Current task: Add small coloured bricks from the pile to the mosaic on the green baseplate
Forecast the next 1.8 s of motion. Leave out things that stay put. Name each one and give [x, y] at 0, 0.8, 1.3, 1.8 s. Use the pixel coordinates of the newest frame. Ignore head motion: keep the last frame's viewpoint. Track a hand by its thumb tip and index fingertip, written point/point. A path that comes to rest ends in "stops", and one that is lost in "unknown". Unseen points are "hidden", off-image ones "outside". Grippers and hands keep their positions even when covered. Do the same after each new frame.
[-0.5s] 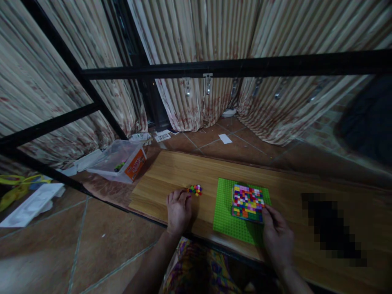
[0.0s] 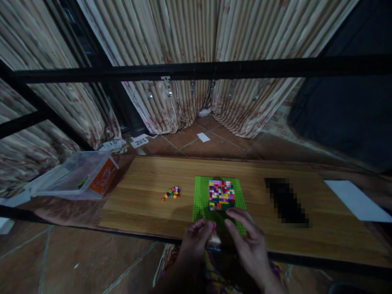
small pink brick: [214, 227] [240, 210] [234, 197] [234, 198]
left hand: [214, 221]/[214, 229] [220, 214]/[221, 220] [200, 211]/[204, 210] [201, 211]/[205, 211]
right hand: [229, 223]/[227, 214] [242, 214]/[238, 211] [237, 198]/[234, 197] [236, 199]/[234, 198]

